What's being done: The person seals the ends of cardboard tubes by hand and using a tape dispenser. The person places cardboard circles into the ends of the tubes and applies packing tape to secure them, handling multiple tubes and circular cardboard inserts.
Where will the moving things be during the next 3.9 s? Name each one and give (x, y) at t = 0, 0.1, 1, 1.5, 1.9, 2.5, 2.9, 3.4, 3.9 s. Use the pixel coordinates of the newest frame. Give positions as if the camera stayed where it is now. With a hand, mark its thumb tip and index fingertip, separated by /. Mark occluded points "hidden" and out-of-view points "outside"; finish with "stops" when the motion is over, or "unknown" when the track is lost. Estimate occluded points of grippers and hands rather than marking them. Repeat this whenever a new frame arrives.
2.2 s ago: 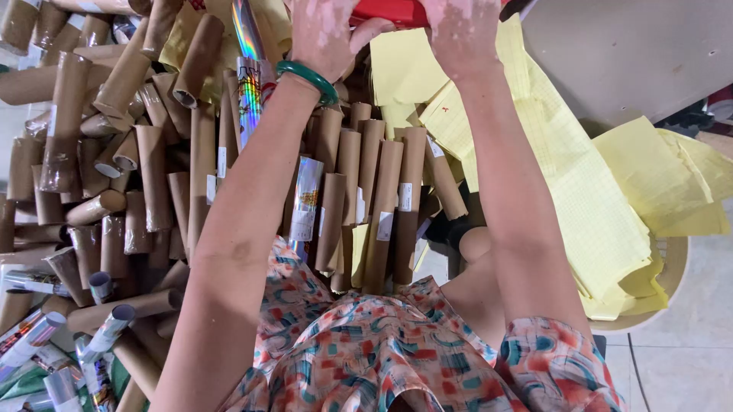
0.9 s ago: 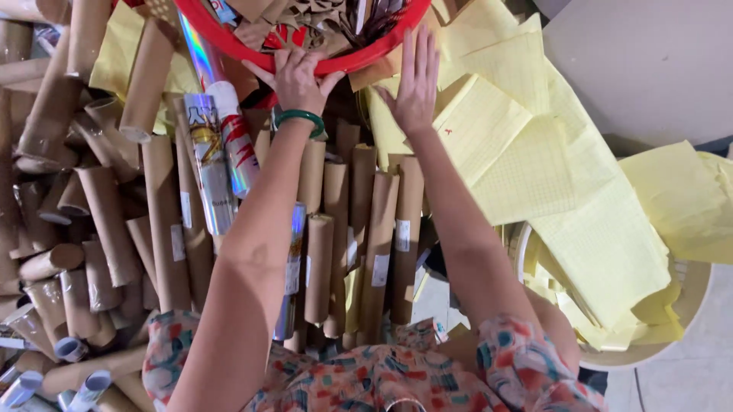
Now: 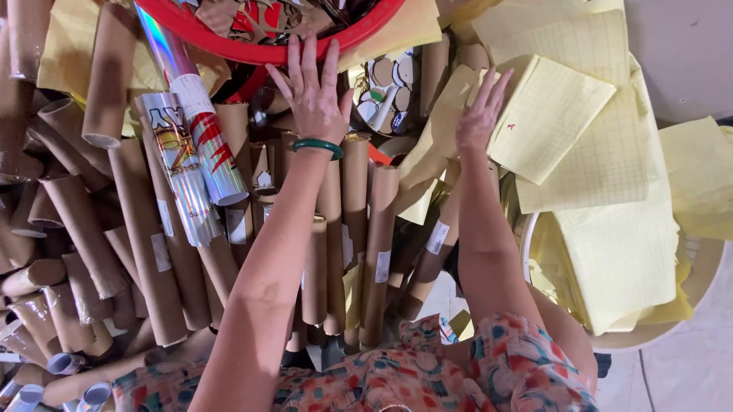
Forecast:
red plastic basket of cardboard scraps: (269, 14) (270, 21) (291, 102) stops
orange tape dispenser: (379, 154) (379, 154) (379, 154) (379, 154) (379, 154) (379, 154) (399, 167) (427, 167) (430, 187)
creased yellow paper sheet: (435, 137) (435, 141) (446, 120) (454, 116) (465, 122) stops
left hand: (351, 92)/(335, 41) (351, 93)/(335, 42) (389, 156)/(369, 118) (396, 193)/(383, 167) (380, 191)/(391, 176) (388, 199)/(394, 185) (388, 205)/(394, 187) (392, 207)/(382, 177) (367, 200)/(350, 177)
right hand: (472, 105)/(493, 64) (471, 109)/(494, 66) (405, 155)/(432, 118) (428, 160)/(455, 124) (425, 192)/(454, 146) (399, 198)/(421, 158) (398, 197)/(419, 164) (430, 204)/(460, 173) (467, 240)/(462, 196)

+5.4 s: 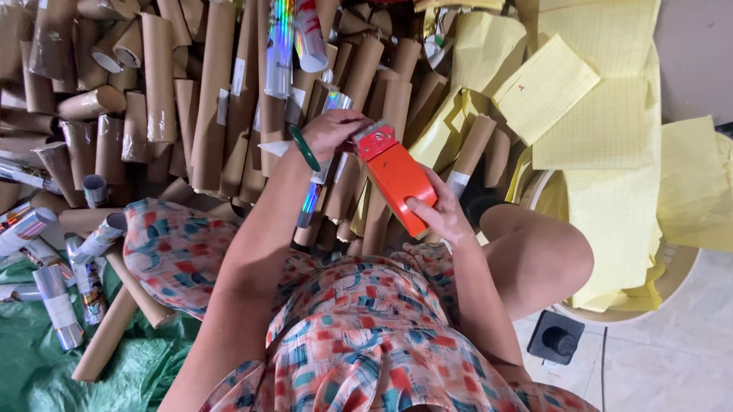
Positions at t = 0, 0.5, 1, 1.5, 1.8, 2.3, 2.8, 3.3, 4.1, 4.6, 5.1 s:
red plastic basket of cardboard scraps: outside outside outside outside outside outside outside outside (494, 5) (510, 20) (490, 59)
orange tape dispenser: (399, 181) (422, 159) (452, 128) (468, 100) (464, 99) (463, 91) (466, 94) (514, 96) (558, 107) (519, 117) (480, 128)
left hand: (364, 121)/(374, 124) (366, 115)/(370, 117) (387, 66)/(380, 71) (405, 53)/(397, 53) (400, 46)/(394, 22) (392, 36)/(395, 10) (392, 5)/outside (396, 26)/outside (403, 119)/(410, 108) (398, 93)/(398, 85) (352, 128)/(352, 113)
right hand: (412, 199)/(415, 165) (402, 200)/(409, 159) (415, 183)/(430, 150) (415, 173)/(432, 141) (415, 171)/(434, 143) (421, 170)/(439, 144) (426, 175)/(443, 149) (454, 174)/(469, 150) (475, 178)/(496, 153) (461, 175)/(479, 152) (456, 169)/(471, 147)

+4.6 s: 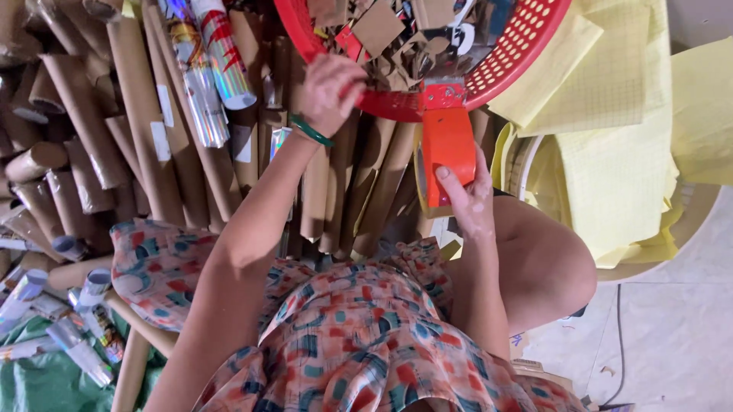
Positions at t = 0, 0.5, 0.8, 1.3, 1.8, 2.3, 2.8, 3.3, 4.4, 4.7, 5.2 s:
red plastic basket of cardboard scraps: (421, 29) (397, 89) (397, 89) (397, 89) (397, 89) (397, 89) (397, 89) (397, 89) (397, 89) (397, 89) outside
orange tape dispenser: (448, 147) (437, 145) (438, 146) (432, 138) (456, 135) (452, 139) (464, 121) (456, 98) (477, 181) (473, 200) (471, 193)
short cardboard tube with white label: (315, 192) (315, 192) (315, 192) (319, 190) (374, 135) (370, 150) (379, 142) (370, 157) (380, 173) (391, 171) (400, 168)
left hand: (362, 86)/(359, 78) (325, 127)/(322, 111) (326, 150)/(323, 122) (341, 156)/(334, 122) (384, 140)/(375, 111) (387, 151)/(374, 104) (395, 147)/(380, 111) (386, 165)/(370, 127) (394, 187)/(374, 138) (395, 200)/(389, 139) (386, 58)/(389, 44)
right hand: (439, 169)/(458, 137) (432, 163)/(449, 133) (432, 163)/(447, 134) (428, 154)/(443, 126) (453, 150)/(469, 122) (455, 155)/(467, 129) (459, 135)/(476, 101) (456, 117)/(472, 78) (497, 215)/(502, 165) (494, 235)/(502, 188) (481, 226)/(493, 179)

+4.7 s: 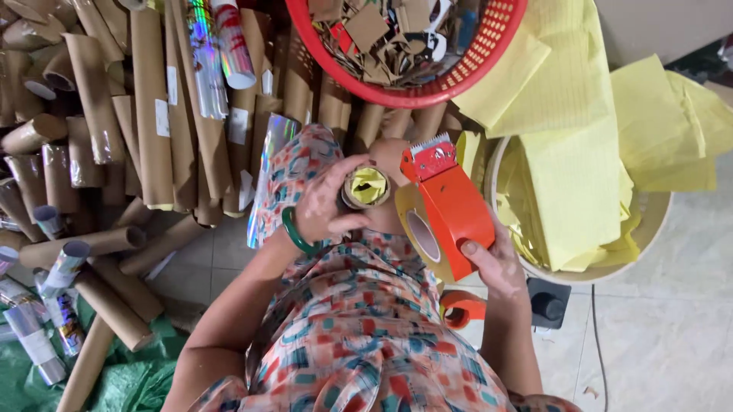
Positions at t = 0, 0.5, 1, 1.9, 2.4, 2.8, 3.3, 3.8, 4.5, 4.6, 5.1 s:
red plastic basket of cardboard scraps: (407, 25) (411, 13) (393, 29) (387, 60) stops
orange tape dispenser: (444, 214) (442, 207) (449, 202) (465, 203) (465, 208) (473, 206) (473, 208) (466, 225) (456, 231) (463, 244) (467, 249)
brown cardboard circle: hidden hidden hidden hidden (395, 69) (397, 71) (371, 160) (363, 159) (350, 152) stops
left hand: (371, 215)/(363, 158) (361, 80)/(363, 67) (359, 124)/(361, 113) (388, 103)/(394, 96) (382, 102)/(390, 86) (374, 72)/(367, 60) (355, 178)/(356, 168) (360, 192)/(354, 171) (383, 129)/(383, 123) (378, 133)/(376, 129) (314, 88)/(313, 92)
right hand: (464, 247)/(471, 202) (452, 238)/(462, 194) (456, 230)/(465, 190) (477, 234)/(480, 196) (475, 238)/(479, 200) (487, 240)/(492, 199) (490, 244)/(495, 202) (487, 263)/(489, 210) (486, 287)/(479, 215) (493, 293)/(484, 218) (491, 291)/(480, 228)

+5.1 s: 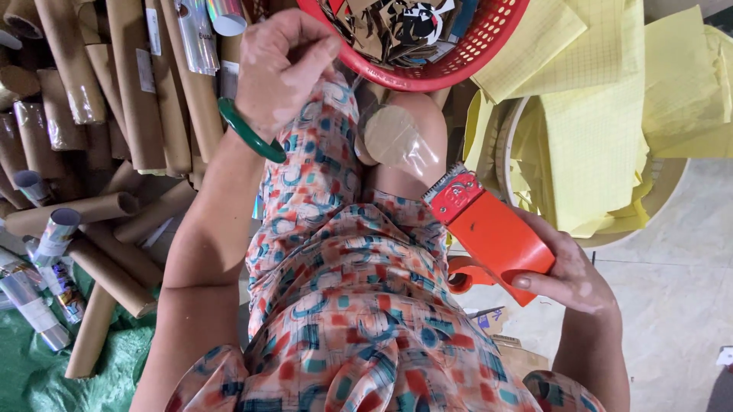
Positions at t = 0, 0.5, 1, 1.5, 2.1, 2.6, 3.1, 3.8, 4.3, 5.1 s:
orange tape dispenser: (490, 236) (484, 227) (450, 212) (453, 213) (470, 198) (496, 212) (483, 201) (471, 195) (468, 170) (495, 182)
short cardboard tube with white label: (381, 141) (381, 141) (388, 144) (396, 139) (377, 122) (378, 141) (388, 149) (390, 141) (387, 126) (374, 84)
brown cardboard circle: (389, 134) (389, 134) (395, 140) (400, 135) (381, 112) (381, 134) (394, 142) (394, 136) (388, 120) hidden
left hand: (332, 43)/(330, 48) (329, 44)/(328, 50) (391, 132)/(383, 96) (424, 154)/(394, 104) (391, 145)/(370, 96) (370, 181)/(399, 106) (397, 110)/(398, 115) (408, 150)/(386, 97) (413, 137)/(378, 87) (369, 34)/(387, 58)
right hand: (514, 283)/(506, 212) (508, 275)/(507, 204) (463, 245)/(468, 187) (467, 244)/(469, 186) (485, 227)/(498, 169) (532, 261)/(516, 191) (522, 274)/(500, 173) (476, 233)/(477, 164) (460, 227)/(468, 155) (508, 212)/(513, 164)

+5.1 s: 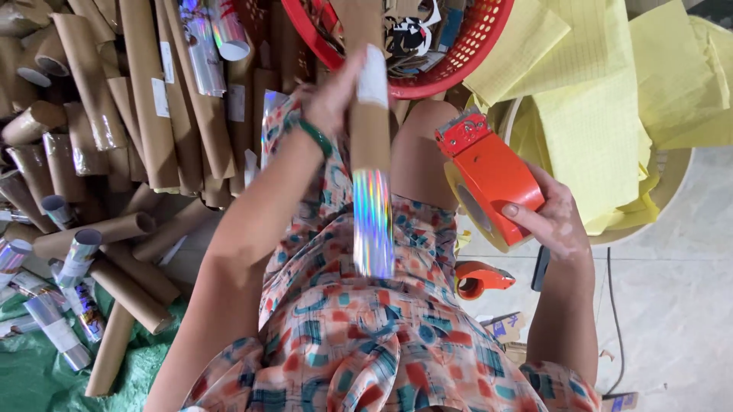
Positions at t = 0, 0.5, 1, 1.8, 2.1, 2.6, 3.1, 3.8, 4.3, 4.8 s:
orange tape dispenser: (490, 183) (484, 192) (474, 193) (457, 187) (460, 185) (458, 180) stops
short cardboard tube with white label: (369, 97) (401, 173) (367, 159) (369, 140) stops
left hand: (361, 51)/(380, 72) (399, 167)/(402, 121) (370, 180)/(383, 144) (341, 143)/(358, 105) (373, 91)/(379, 53) (391, 49)/(403, 1) (399, 32)/(395, 22) (401, 21)/outside (393, 22)/outside outside
right hand: (503, 210)/(506, 165) (504, 221)/(506, 178) (493, 224)/(494, 176) (477, 214)/(478, 172) (479, 210)/(479, 170) (481, 203)/(476, 168) (481, 196)/(470, 164) (478, 197)/(471, 164) (480, 200)/(474, 166) (476, 204)/(472, 166)

